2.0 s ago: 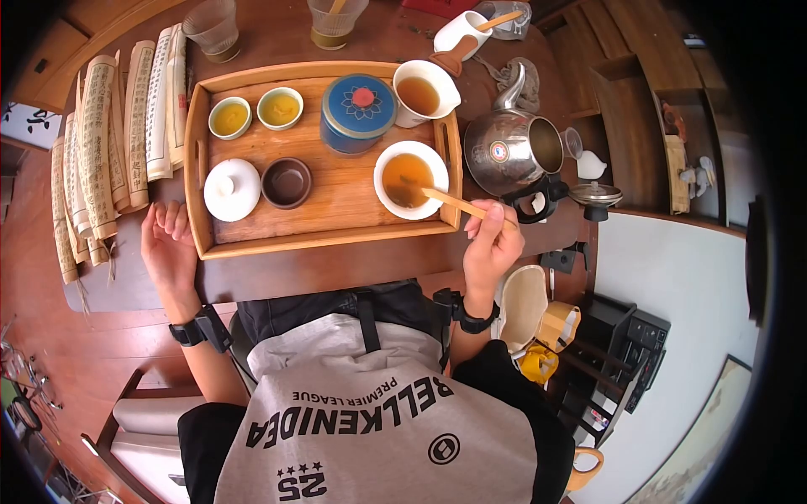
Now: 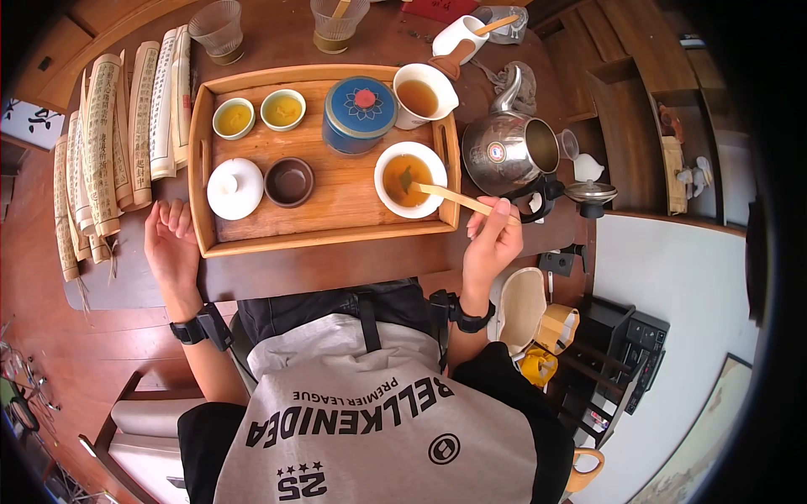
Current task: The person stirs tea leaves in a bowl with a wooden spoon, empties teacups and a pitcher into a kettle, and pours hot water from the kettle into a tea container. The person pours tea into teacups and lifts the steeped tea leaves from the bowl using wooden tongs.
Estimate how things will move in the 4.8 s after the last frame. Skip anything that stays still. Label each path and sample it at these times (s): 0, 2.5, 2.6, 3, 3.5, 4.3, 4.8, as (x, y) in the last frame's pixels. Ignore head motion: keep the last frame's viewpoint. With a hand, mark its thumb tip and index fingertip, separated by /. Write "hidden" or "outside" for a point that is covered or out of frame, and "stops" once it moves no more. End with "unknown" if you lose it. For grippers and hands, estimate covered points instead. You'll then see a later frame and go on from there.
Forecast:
curved wooden tea spoon: (463, 200) (480, 195) (480, 195) (488, 192) (477, 193) (458, 191) (469, 201)
right hand: (503, 203)/(479, 200) (533, 202)/(506, 198) (532, 202)/(506, 199) (547, 205)/(519, 199) (533, 213)/(508, 205) (503, 221)/(487, 213) (500, 223)/(487, 215)

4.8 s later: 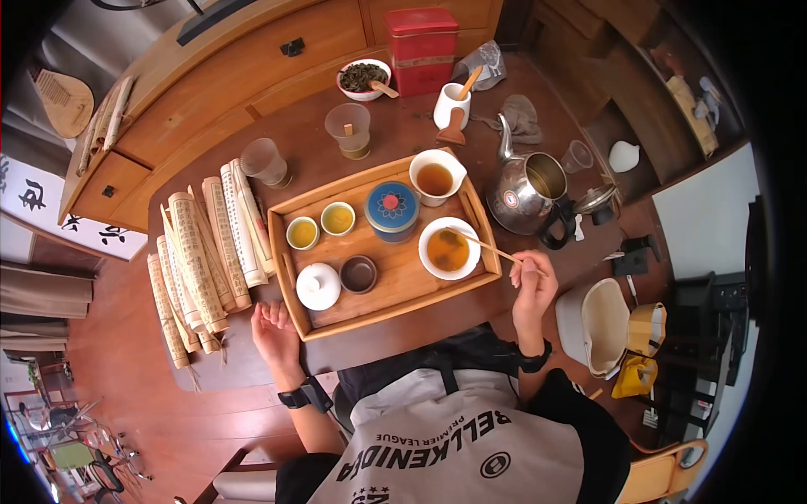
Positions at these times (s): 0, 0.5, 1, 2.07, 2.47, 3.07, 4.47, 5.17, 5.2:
curved wooden tea spoon: (496, 251) (484, 250) (482, 262) (492, 256) (488, 263) (489, 262) stops
right hand: (526, 260)/(514, 256) (513, 264)/(507, 259) (501, 267)/(499, 261) (504, 263)/(504, 256) (499, 262)/(501, 263) (507, 251)/(502, 263) (524, 238)/(515, 250) (509, 241)/(504, 253) (510, 240)/(505, 253)

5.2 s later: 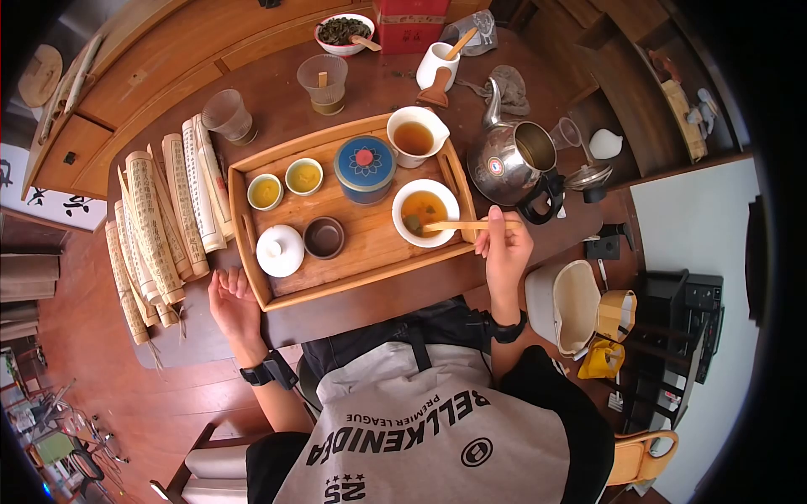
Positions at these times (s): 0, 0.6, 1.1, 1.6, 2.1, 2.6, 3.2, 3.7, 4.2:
right hand: (494, 210)/(487, 223) (503, 207)/(493, 220) (509, 208)/(498, 217) (496, 220)/(493, 222) (480, 225)/(478, 229) (505, 229)/(498, 234) (486, 218)/(481, 226) (494, 209)/(488, 227) (499, 208)/(489, 223)

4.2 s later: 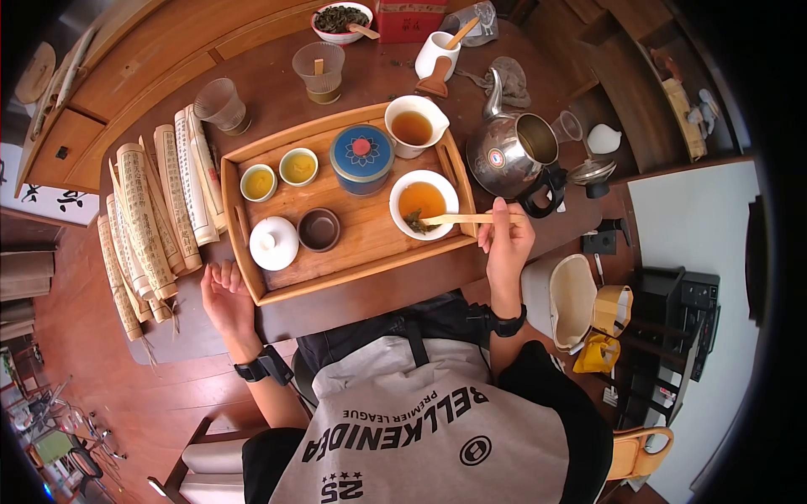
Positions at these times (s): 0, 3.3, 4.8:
right hand: (500, 200)/(489, 216) (497, 204)/(486, 215) (518, 206)/(506, 216)

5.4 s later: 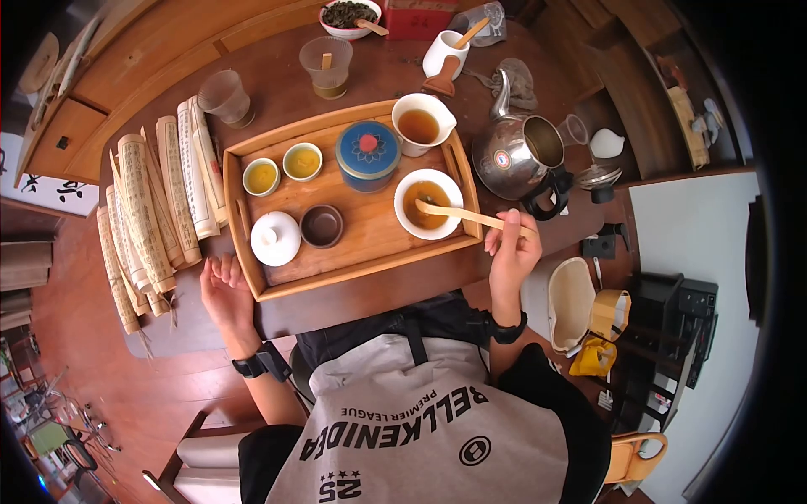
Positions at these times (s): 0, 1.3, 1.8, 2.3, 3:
curved wooden tea spoon: (474, 215) (455, 221) stops
flat wooden tea stick: (327, 62) (327, 62) (327, 62) (324, 65) (509, 174)
right hand: (510, 213)/(498, 216) (543, 244)/(528, 218) (643, 236)/(624, 201) (318, 76)/(315, 52) (547, 202)/(546, 188)

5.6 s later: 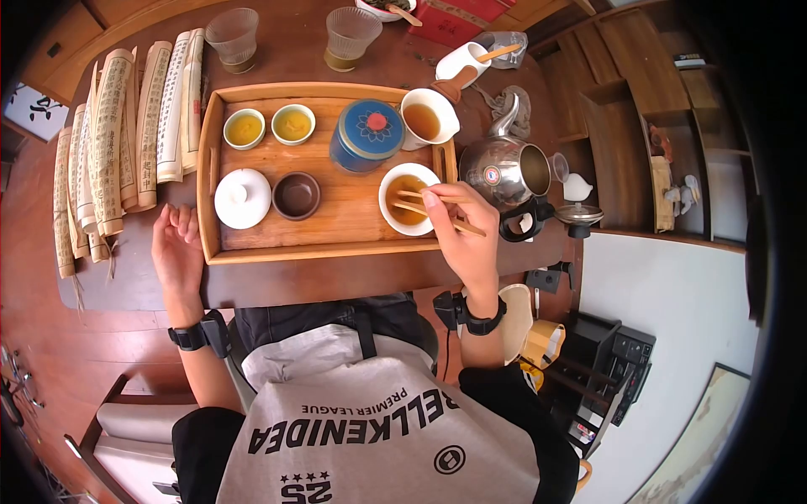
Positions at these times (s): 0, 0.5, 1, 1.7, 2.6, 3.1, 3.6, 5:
curved wooden tea spoon: (438, 217) (467, 228) (451, 224) (478, 231) (462, 239) (460, 231) (453, 231) (452, 231)
flat wooden tea stick: (444, 198) (470, 200) (458, 209) (487, 218) (464, 215) (464, 217) (457, 217) (448, 220)
right hand: (430, 199)/(432, 191) (472, 204)/(467, 195) (453, 205)/(450, 207) (497, 221)/(490, 218) (467, 217)/(465, 210) (468, 218)/(463, 215) (455, 215)/(455, 213) (442, 212)/(445, 212)

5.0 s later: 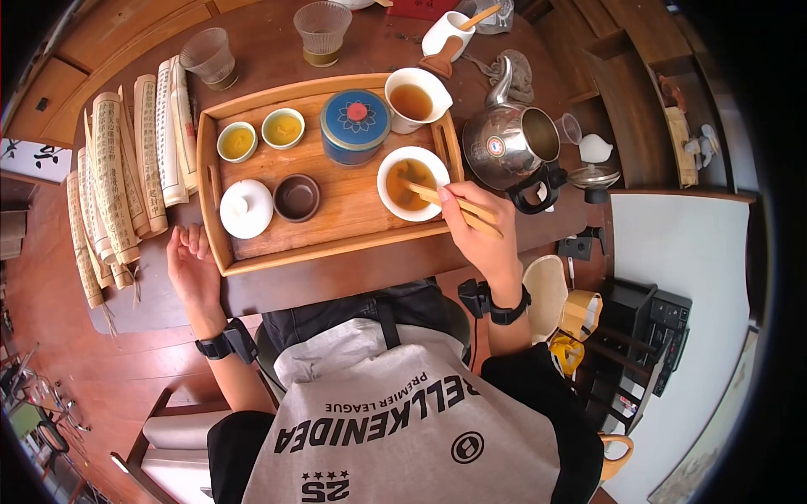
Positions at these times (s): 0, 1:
right hand: (442, 193)/(446, 193) (454, 180)/(451, 181)

